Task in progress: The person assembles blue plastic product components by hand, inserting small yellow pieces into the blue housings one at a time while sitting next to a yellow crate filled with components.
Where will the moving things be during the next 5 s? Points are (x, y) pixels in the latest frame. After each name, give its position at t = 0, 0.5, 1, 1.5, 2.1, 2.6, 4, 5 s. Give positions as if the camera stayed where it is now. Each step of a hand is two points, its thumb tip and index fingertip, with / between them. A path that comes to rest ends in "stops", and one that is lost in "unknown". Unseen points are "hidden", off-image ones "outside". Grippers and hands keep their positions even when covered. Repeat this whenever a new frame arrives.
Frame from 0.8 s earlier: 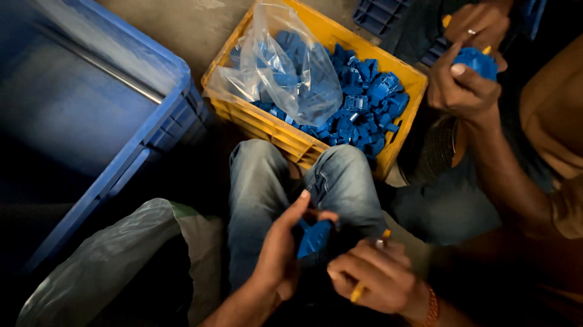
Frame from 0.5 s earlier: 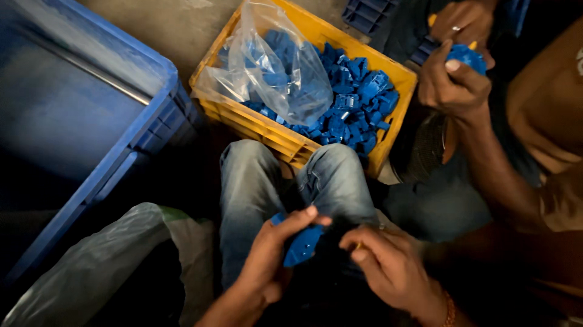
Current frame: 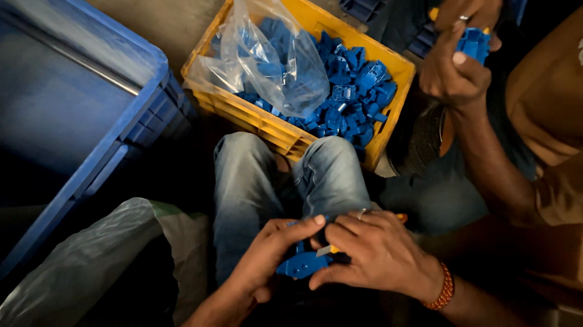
blue plastic housing: (302, 263) (300, 264) (303, 265) (300, 254) (302, 256) (294, 235) (295, 237) (297, 239)
yellow utility knife: (361, 235) (363, 239) (359, 236) (370, 254) (365, 259) (348, 244) (336, 252) (338, 252)
left hand: (315, 219)/(317, 247) (315, 220)/(316, 246) (317, 221)/(316, 249) (303, 206)/(312, 239) (303, 208)/(313, 241) (292, 206)/(303, 212) (282, 208)/(300, 212) (277, 206)/(300, 211)
right hand: (314, 288)/(332, 245) (313, 284)/(343, 253) (314, 293)/(342, 251) (320, 267)/(333, 243) (330, 256)/(336, 253) (341, 241)/(329, 238) (318, 253)/(318, 243) (318, 248)/(320, 243)

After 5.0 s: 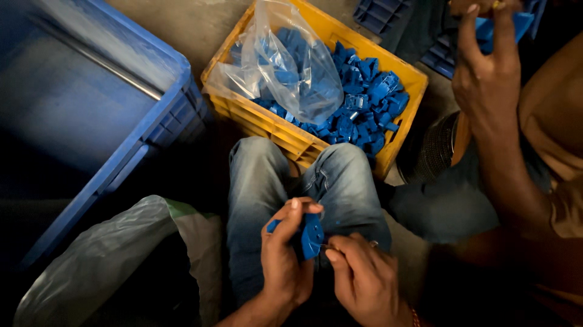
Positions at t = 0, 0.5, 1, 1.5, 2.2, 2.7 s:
left hand: (293, 204)/(314, 210) (293, 202)/(314, 209) (292, 202)/(314, 210) (292, 202)/(313, 209) (292, 210)/(312, 221) (294, 202)/(308, 198)
right hand: (331, 246)/(333, 242) (331, 247)/(334, 242) (332, 248)/(336, 241) (335, 248)/(339, 242) (474, 59)/(478, 35) (470, 68)/(476, 37)

